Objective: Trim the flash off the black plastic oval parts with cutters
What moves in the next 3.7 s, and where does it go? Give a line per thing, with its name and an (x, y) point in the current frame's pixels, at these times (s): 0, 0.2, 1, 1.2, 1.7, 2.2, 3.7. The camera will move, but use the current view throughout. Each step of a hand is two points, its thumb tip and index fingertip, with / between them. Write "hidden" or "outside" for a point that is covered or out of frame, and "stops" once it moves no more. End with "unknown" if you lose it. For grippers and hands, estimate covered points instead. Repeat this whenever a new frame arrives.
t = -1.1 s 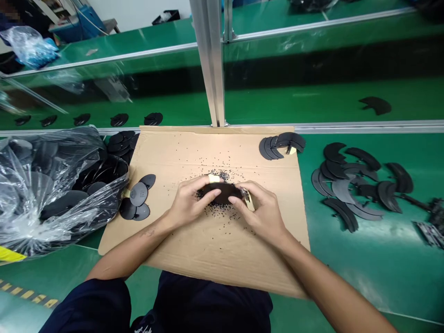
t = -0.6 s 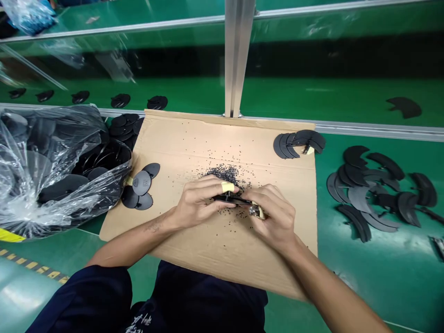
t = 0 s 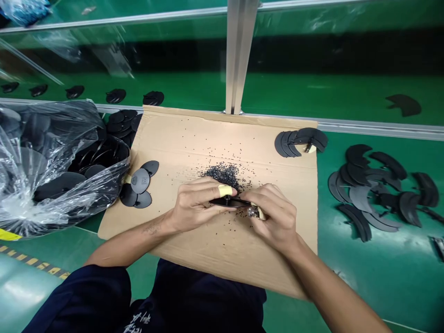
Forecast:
black plastic oval part: (228, 201) (229, 199) (220, 194) (221, 197) (223, 200) (223, 199) (234, 201)
metal cutters with yellow handles: (255, 212) (259, 214) (249, 198) (247, 199) (247, 202) (249, 198) (250, 200)
left hand: (237, 205)/(242, 191) (238, 207)/(241, 192) (231, 200)/(233, 187) (230, 202)/(235, 191) (232, 208)/(238, 195) (234, 207)/(240, 194) (226, 195)/(240, 191)
right hand: (249, 199)/(239, 200) (245, 202)/(239, 201) (248, 195)/(241, 190) (246, 197)/(241, 192) (249, 199)/(240, 194) (254, 195)/(243, 194) (256, 189)/(245, 188)

